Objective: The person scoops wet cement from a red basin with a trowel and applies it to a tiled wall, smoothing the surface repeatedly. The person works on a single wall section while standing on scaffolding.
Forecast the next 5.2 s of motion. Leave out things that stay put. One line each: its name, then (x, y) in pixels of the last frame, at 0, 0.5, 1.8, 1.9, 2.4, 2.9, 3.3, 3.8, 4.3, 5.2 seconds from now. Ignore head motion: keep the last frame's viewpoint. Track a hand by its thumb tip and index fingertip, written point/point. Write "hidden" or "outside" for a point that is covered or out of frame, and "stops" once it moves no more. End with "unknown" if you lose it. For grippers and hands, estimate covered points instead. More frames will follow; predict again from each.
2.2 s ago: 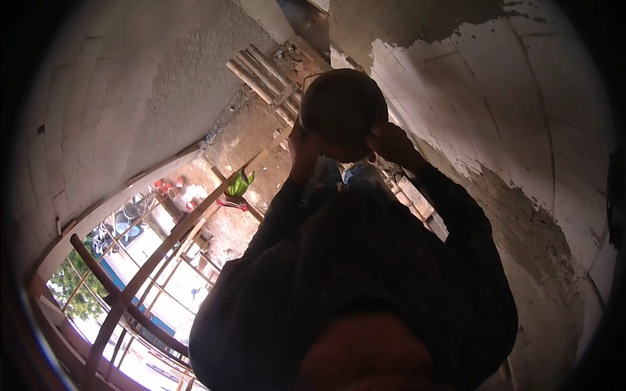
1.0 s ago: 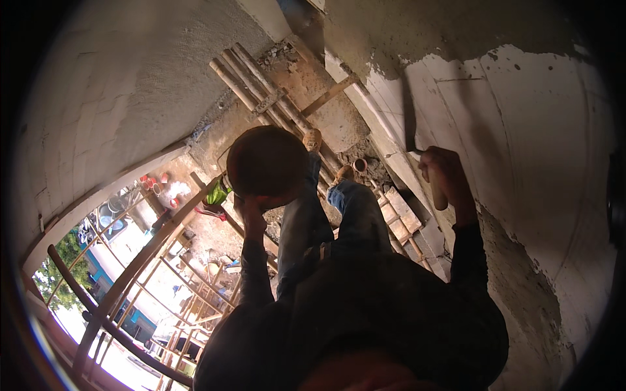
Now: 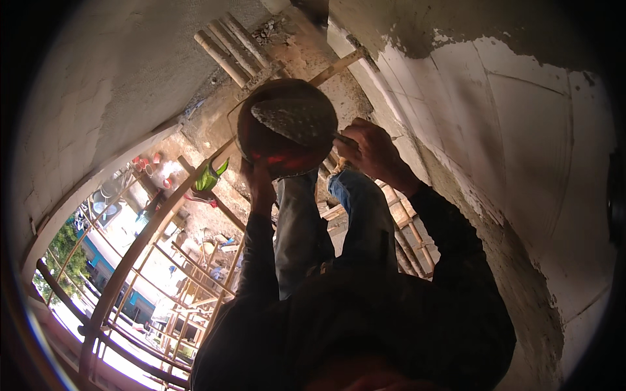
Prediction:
red cement bucket: (287, 128) (250, 143) (252, 142) (247, 147) (304, 154) (369, 164) (291, 166) (245, 182) (339, 178) (273, 180)
wooden-handled trowel: (301, 121) (411, 83) (352, 73) (406, 55) (364, 133) (369, 172) (301, 219) (591, 208) (367, 163) (292, 217)
left hand: (262, 156)/(255, 140) (239, 169)/(228, 161) (238, 169)/(229, 157) (233, 176)/(223, 164) (270, 185)/(256, 158) (321, 188)/(305, 149) (255, 199)/(249, 176) (220, 214)/(212, 196) (291, 208)/(278, 170) (243, 214)/(234, 194)
right hand: (338, 144)/(345, 140) (413, 80)/(415, 92) (370, 91)/(370, 97) (415, 78)/(416, 89) (402, 171)/(415, 166) (396, 202)/(406, 190) (361, 257)/(365, 237) (567, 256)/(548, 265) (402, 183)/(413, 176) (346, 245)/(352, 230)

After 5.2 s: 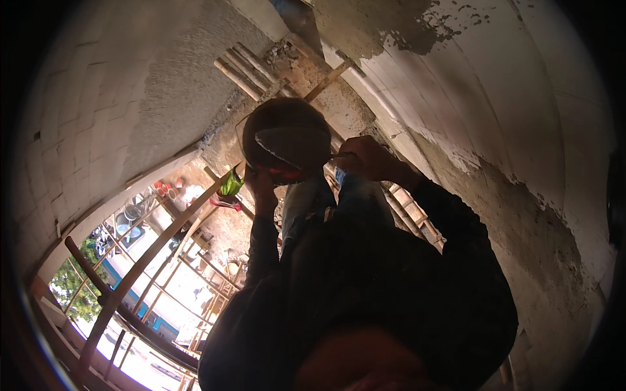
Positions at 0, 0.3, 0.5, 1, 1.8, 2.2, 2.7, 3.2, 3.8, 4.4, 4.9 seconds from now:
red cement bucket: (287, 141) (261, 158) (264, 155) (331, 125) (328, 133) (274, 157) (284, 143) (340, 130) (312, 141) (331, 132) (344, 141)
wooden-handled trowel: (298, 148) (374, 65) (462, 77) (351, 120) (338, 139) (326, 162) (438, 109) (403, 89) (436, 71) (352, 121) (344, 151)
left hand: (266, 165)/(259, 153) (246, 177)/(239, 169) (248, 177)/(241, 166) (299, 144)/(291, 121) (301, 151)/(294, 137) (257, 181)/(250, 170) (263, 167)/(256, 153) (309, 147)/(301, 130) (288, 161)/(279, 146) (302, 149)/(294, 130) (314, 156)/(308, 138)
right hand: (336, 162)/(342, 159) (396, 82)/(396, 94) (472, 116)/(458, 128) (375, 127)/(379, 122) (369, 166)/(372, 161) (370, 176)/(366, 176) (457, 155)/(458, 163) (418, 125)/(424, 124) (431, 107)/(440, 104) (381, 131)/(383, 123) (366, 167)/(371, 159)

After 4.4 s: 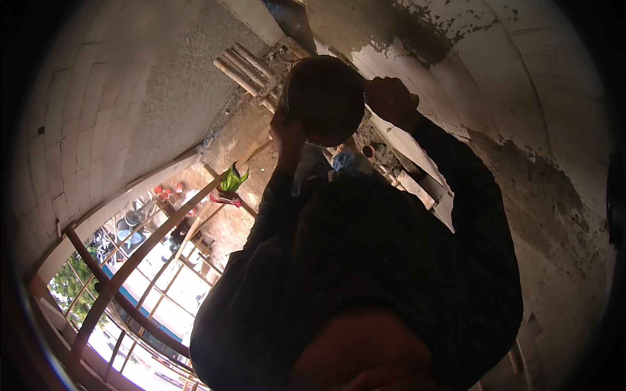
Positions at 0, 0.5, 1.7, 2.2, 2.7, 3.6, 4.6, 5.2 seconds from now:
red cement bucket: (324, 101) (336, 107) (275, 132) (342, 106) (352, 110) (264, 149) (357, 131) (345, 142)
wooden-handled trowel: (343, 92) (337, 123) (540, 61) (358, 103) (349, 124) (295, 144) (373, 128) (349, 145)
left hand: (297, 117)/(289, 101) (308, 122)/(303, 107) (259, 152)/(252, 141) (316, 120)/(305, 101) (324, 120)/(319, 100) (249, 171)/(241, 161) (337, 143)/(325, 121) (321, 159)/(313, 147)
right hand: (371, 99)/(372, 93) (359, 135)/(364, 131) (525, 118)/(510, 127) (383, 111)/(386, 107) (370, 139)/(377, 137) (334, 153)/(331, 154) (389, 135)/(393, 128) (378, 162)/(383, 158)

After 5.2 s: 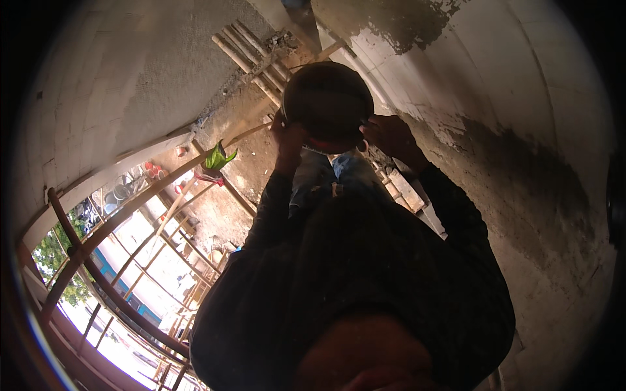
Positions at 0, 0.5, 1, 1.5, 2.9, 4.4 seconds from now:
red cement bucket: (327, 107) (261, 130) (271, 123) (344, 105) (262, 136) (248, 144)
wooden-handled trowel: (331, 109) (302, 107) (402, 76) (361, 114) (386, 61) (319, 112)
left hand: (298, 122)/(290, 109) (246, 151)/(241, 154) (254, 145)/(248, 146) (315, 117)/(309, 116) (247, 159)/(242, 160) (233, 167)/(227, 167)
right hand: (362, 130)/(369, 128) (329, 118)/(332, 126) (422, 108)/(423, 121) (376, 118)/(382, 114) (410, 99)/(408, 110) (357, 128)/(358, 133)

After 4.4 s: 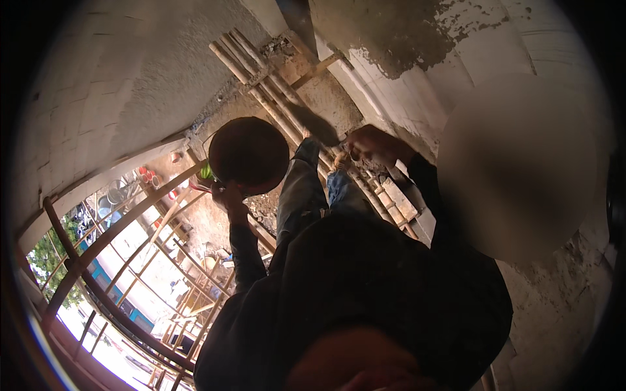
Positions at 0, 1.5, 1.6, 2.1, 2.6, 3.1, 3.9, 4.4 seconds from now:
red cement bucket: (248, 155) (292, 141) (291, 137) (313, 130) (321, 116) (266, 147) (306, 123) (354, 136)
wooden-handled trowel: (319, 127) (339, 127) (339, 107) (337, 146) (323, 128) (294, 175) (358, 123) (365, 146)
left hand: (234, 178)/(228, 178) (281, 153)/(273, 147) (281, 147)/(273, 143) (289, 144)/(281, 137) (288, 138)/(281, 135) (246, 173)/(240, 171) (273, 140)/(266, 137) (325, 143)/(317, 136)
right hand: (355, 143)/(356, 147) (346, 135)/(346, 124) (346, 121)/(352, 111) (343, 151)/(348, 144) (353, 152)/(359, 146) (341, 193)/(350, 190) (393, 147)/(401, 140) (375, 154)/(379, 144)

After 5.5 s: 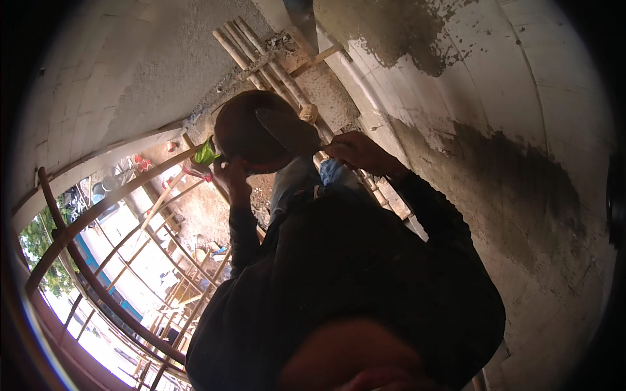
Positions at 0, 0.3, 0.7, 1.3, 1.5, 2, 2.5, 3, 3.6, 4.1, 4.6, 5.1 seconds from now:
red cement bucket: (256, 131) (229, 163) (250, 128) (287, 107) (294, 104) (286, 100) (289, 105) (324, 105) (327, 98) (293, 107) (246, 138) (301, 106)
wooden-handled trowel: (292, 133) (416, 82) (302, 103) (299, 105) (309, 105) (295, 110) (299, 112) (347, 122) (336, 110) (303, 116) (371, 91) (362, 99)
left hand: (237, 155)/(230, 155) (220, 182)/(213, 184) (237, 153)/(230, 154) (263, 129)/(255, 125) (268, 126)/(259, 123) (256, 122)/(250, 118) (260, 122)/(253, 118) (296, 114)/(291, 109) (294, 112)/(287, 108) (268, 127)/(259, 125) (227, 159)/(219, 160) (274, 122)/(266, 120)
right hand: (331, 149)/(337, 155) (424, 96)/(417, 97) (344, 125)/(341, 122) (328, 124)/(327, 115) (329, 126)/(327, 119) (318, 143)/(312, 128) (329, 124)/(329, 116) (354, 125)/(359, 120) (362, 143)/(364, 135) (344, 143)/(345, 137) (386, 110)/(383, 116) (391, 125)/(398, 120)

